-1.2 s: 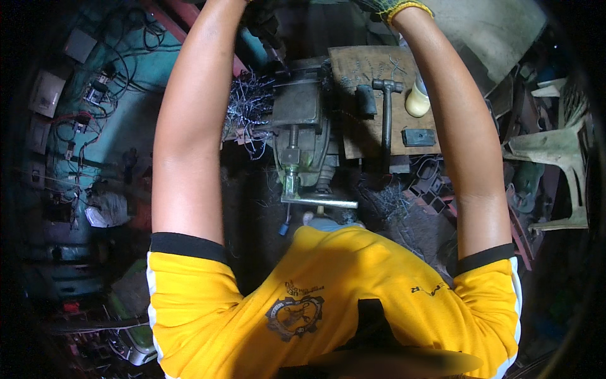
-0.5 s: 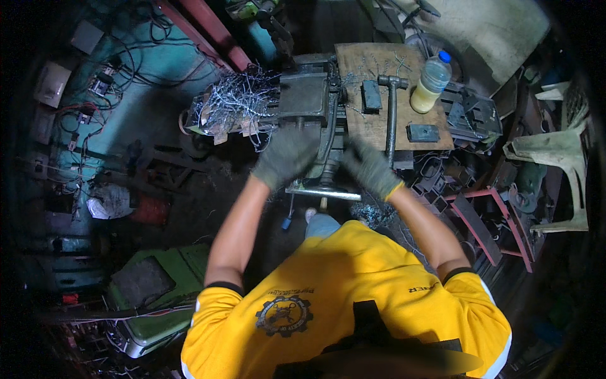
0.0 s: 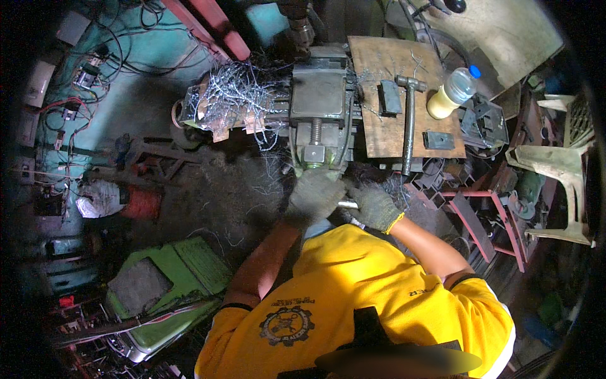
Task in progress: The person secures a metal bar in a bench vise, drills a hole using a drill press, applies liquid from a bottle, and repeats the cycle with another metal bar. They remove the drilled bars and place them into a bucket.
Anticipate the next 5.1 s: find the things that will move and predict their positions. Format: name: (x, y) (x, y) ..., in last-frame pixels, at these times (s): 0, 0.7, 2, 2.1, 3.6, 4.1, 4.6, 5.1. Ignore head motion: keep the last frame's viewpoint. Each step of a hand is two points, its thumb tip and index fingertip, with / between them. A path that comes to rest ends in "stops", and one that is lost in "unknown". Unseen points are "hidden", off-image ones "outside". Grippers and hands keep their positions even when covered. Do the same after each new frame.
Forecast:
left hand: (338, 199)/(338, 194) (354, 216)/(346, 200) stops

